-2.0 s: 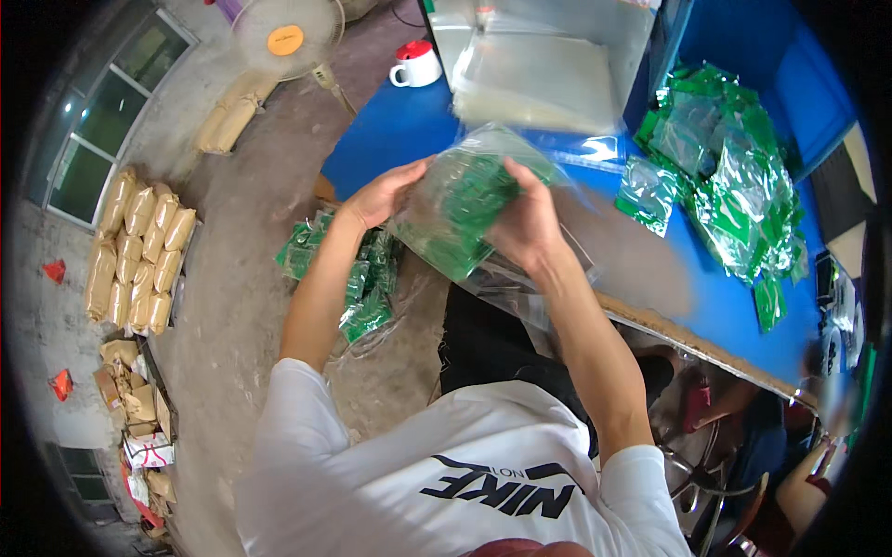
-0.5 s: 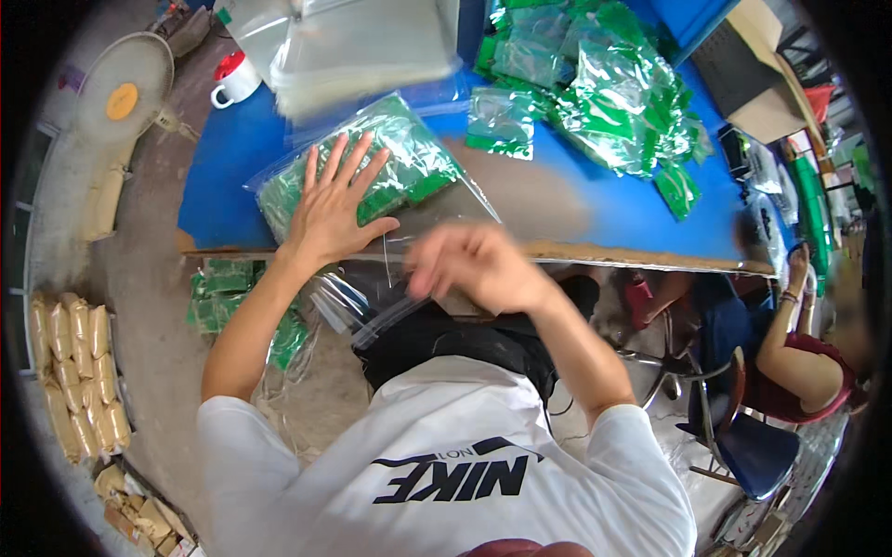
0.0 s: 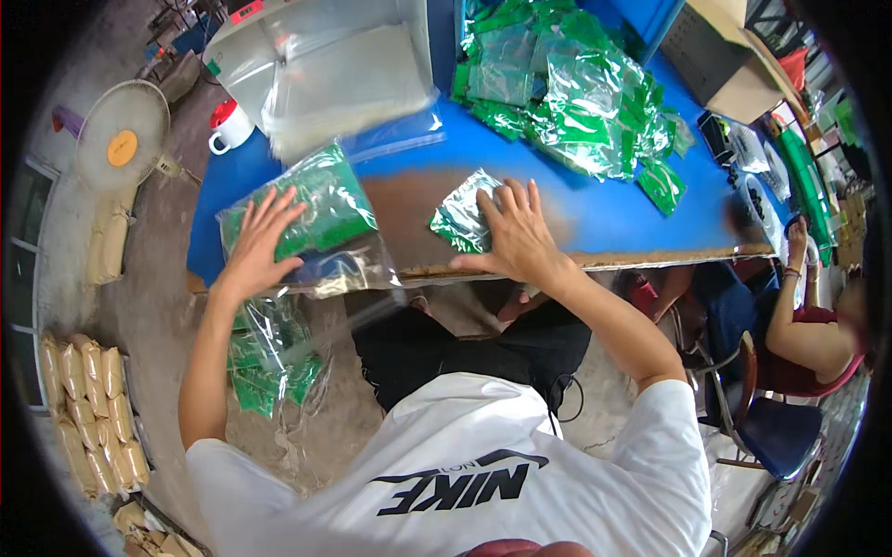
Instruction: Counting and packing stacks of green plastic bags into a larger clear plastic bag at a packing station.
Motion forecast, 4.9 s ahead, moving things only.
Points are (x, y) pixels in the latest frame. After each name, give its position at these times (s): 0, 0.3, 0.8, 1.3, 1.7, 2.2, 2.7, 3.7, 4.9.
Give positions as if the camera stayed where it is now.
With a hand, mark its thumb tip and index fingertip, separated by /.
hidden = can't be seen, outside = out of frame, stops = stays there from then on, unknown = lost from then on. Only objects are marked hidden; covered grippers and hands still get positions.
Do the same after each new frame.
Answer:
large clear plastic bag of green packets: (309, 223) (300, 219) (300, 219) (300, 219) (300, 219) (311, 210) (315, 191) (293, 207) (293, 207)
small bunch of green plastic bags: (467, 212) (489, 263) (501, 237) (506, 239) (593, 163) hidden hidden hidden hidden
left hand: (299, 263)/(306, 202) (349, 157)/(336, 122) (377, 99)/(345, 81) (375, 101)/(342, 79) (345, 117)/(324, 90) (307, 226)/(271, 186) (309, 195)/(273, 159) (430, 285)/(450, 296) (405, 292)/(410, 282)
right hand: (460, 262)/(488, 192) (519, 279)/(496, 236) (518, 253)/(515, 217) (522, 254)/(522, 218) (582, 188)/(584, 177) (551, 82)/(587, 57) (511, 101)/(542, 81) (466, 275)/(484, 210) (460, 263)/(460, 246)

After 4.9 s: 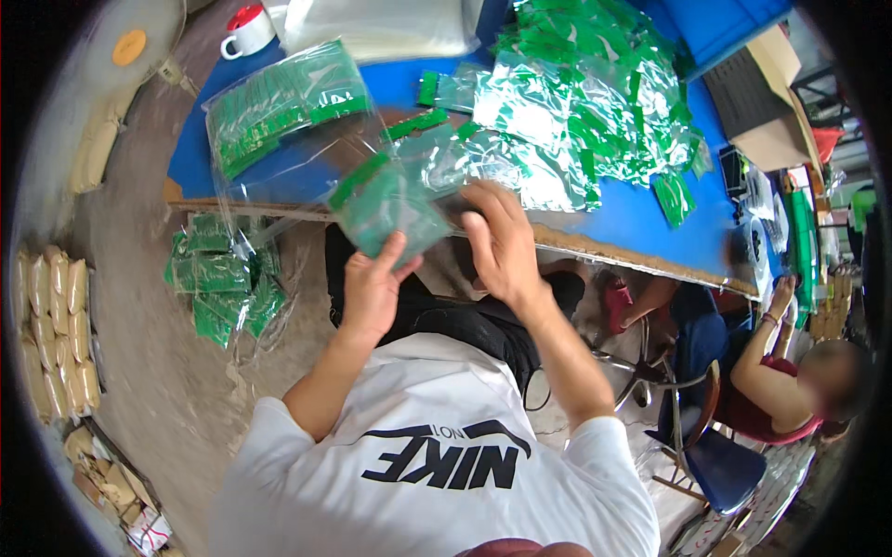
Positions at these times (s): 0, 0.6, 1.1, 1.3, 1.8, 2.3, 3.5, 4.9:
stack of green plastic bags: (387, 209) (413, 227) (436, 222) (422, 220) (382, 224) (384, 225) (373, 228) (371, 228)
left hand: (399, 235)/(404, 227) (425, 247)/(423, 230) (430, 252)/(427, 231) (420, 248)/(421, 228) (390, 251)/(386, 224) (388, 257)/(383, 230) (383, 259)/(375, 232) (379, 266)/(371, 231)
right hand: (465, 217)/(467, 200) (473, 261)/(475, 219) (505, 165)/(518, 143) (493, 224)/(498, 187) (454, 193)/(467, 168) (467, 100)/(472, 99) (486, 213)/(493, 193) (458, 142)/(485, 123)

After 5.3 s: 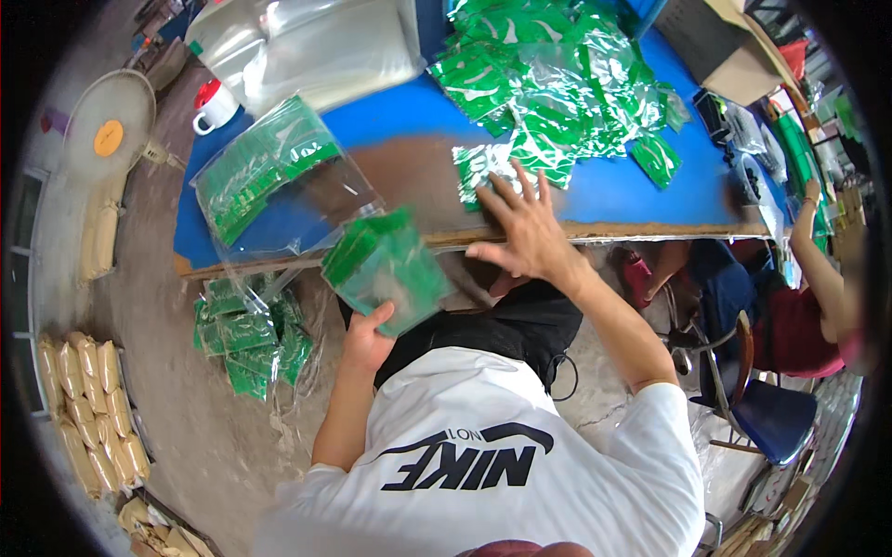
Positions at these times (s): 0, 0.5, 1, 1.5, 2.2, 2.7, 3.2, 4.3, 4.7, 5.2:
stack of green plastic bags: (386, 269) (410, 251) (417, 249) (403, 263) (435, 253) (380, 279) (378, 282) (399, 257) (373, 276) (401, 250)
left hand: (390, 304)/(387, 273) (414, 284)/(414, 261) (409, 290)/(425, 257) (405, 304)/(406, 272) (427, 295)/(429, 265) (378, 328)/(393, 289) (379, 323)/(378, 290) (396, 298)/(396, 269) (367, 326)/(379, 287) (393, 317)/(387, 254)
right hand: (465, 242)/(481, 186) (488, 191)/(502, 159) (492, 225)/(477, 229) (469, 235)/(470, 210) (467, 141)/(479, 122) (456, 225)/(461, 213) (426, 173)/(450, 117) (450, 151)/(469, 96) (476, 242)/(455, 211) (469, 190)/(469, 200)

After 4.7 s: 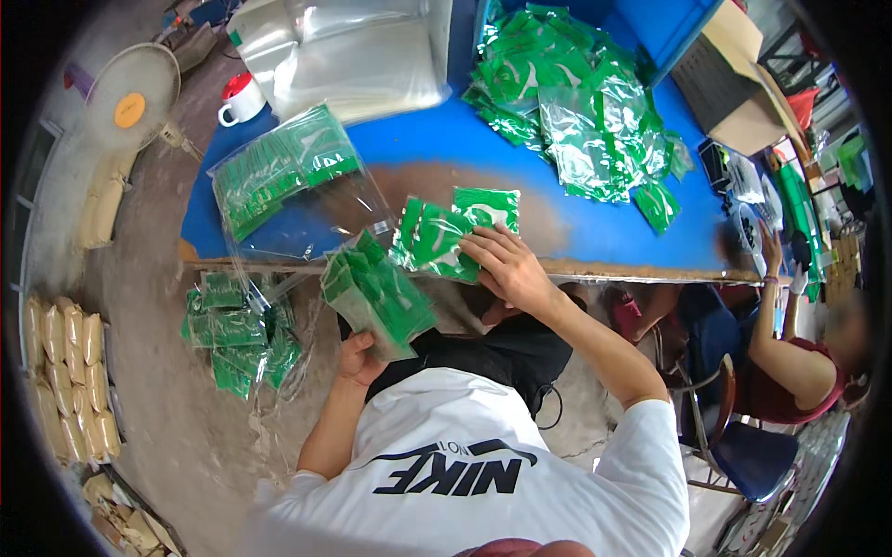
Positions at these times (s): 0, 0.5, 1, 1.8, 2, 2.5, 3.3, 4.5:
stack of green plastic bags: (376, 292) (410, 270) (425, 263) (403, 277) (388, 275) (409, 281) (416, 285) (384, 272)
left hand: (366, 339)/(380, 303) (394, 332)/(394, 272) (395, 318)/(409, 285) (390, 317)/(397, 291) (381, 314)/(389, 286) (396, 325)/(404, 295) (411, 325)/(410, 295) (365, 318)/(381, 281)
right hand: (479, 271)/(464, 239) (481, 222)/(480, 232) (487, 247)/(479, 265) (525, 189)/(537, 150) (467, 243)/(474, 210) (489, 277)/(495, 246) (507, 261)/(526, 223) (457, 193)/(470, 179)

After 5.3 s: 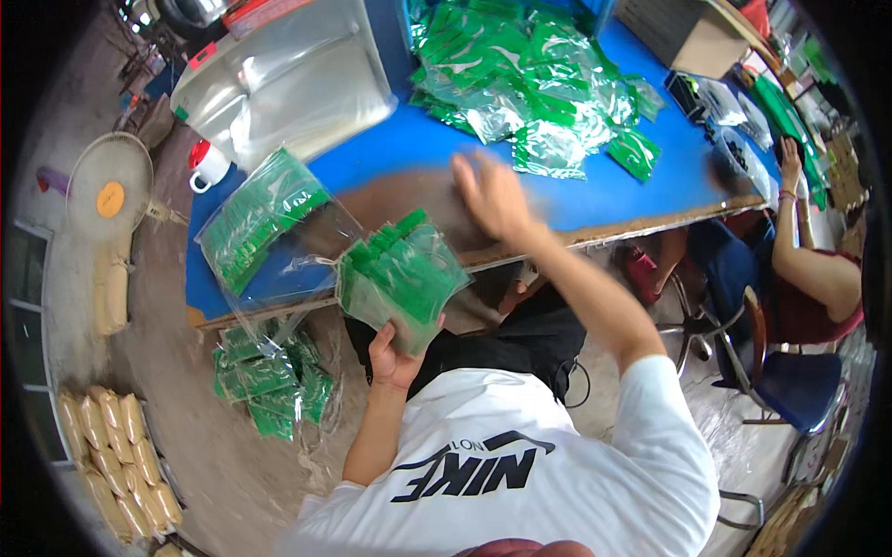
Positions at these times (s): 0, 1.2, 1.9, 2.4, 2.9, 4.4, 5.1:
large clear plastic bag of green packets: (269, 227) (269, 227) (269, 227) (269, 227) (269, 227) (271, 226) (299, 228)
stack of green plastic bags: (401, 278) (415, 197) (412, 202) (410, 231) (433, 244) (451, 173) (434, 186)
left hand: (388, 326)/(401, 292) (426, 239)/(392, 176) (434, 244)/(393, 177) (417, 277)/(416, 225) (341, 284)/(383, 214) (277, 263)/(271, 256) (344, 237)/(336, 235)
right hand: (453, 172)/(465, 164) (426, 245)/(450, 152) (432, 249)/(436, 180) (481, 203)/(439, 238) (456, 259)/(454, 218) (450, 198)/(489, 137) (437, 199)/(470, 161)

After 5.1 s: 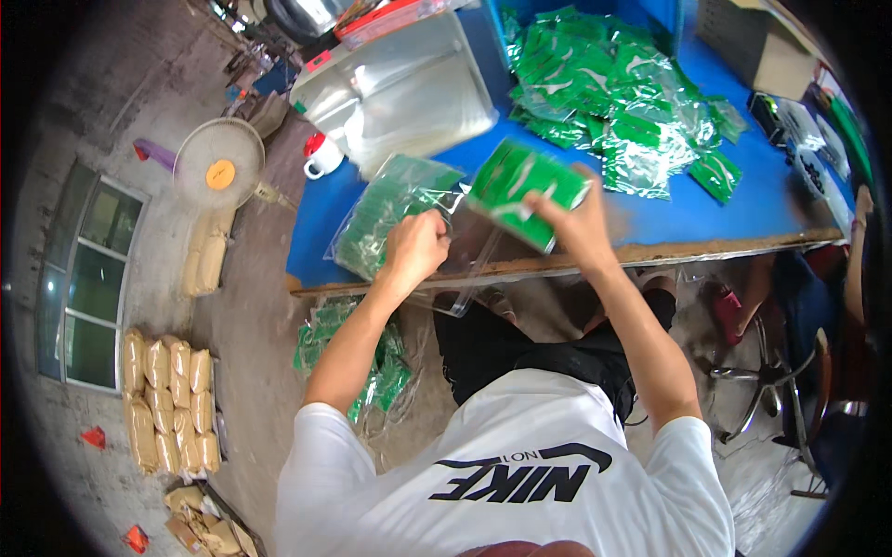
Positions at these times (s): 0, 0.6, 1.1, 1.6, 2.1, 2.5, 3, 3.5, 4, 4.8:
large clear plastic bag of green packets: (404, 220) (412, 222) (428, 228) (453, 218) (466, 210) (469, 216) (477, 217) (494, 208) (490, 196) (488, 209)
stack of green plastic bags: (527, 192) (457, 204) (444, 217) (477, 212) (489, 206) (484, 214) (491, 219) hidden hidden hidden
left hand: (445, 232)/(437, 229) (442, 195)/(435, 193) (377, 189)/(397, 191) (383, 181)/(413, 178) (409, 196)/(426, 184) (426, 218)/(415, 192) (449, 231)/(424, 185) (457, 231)/(441, 160) (473, 305)/(435, 281) (493, 151)/(471, 136)
right hand: (528, 202)/(561, 173) (443, 202)/(462, 193) (441, 194)/(459, 192) (481, 179)/(508, 178) (497, 193)/(527, 178) (481, 209)/(506, 185) (504, 227)/(517, 199) (482, 268)/(477, 264) (480, 279)/(470, 259) (512, 235)/(543, 202)

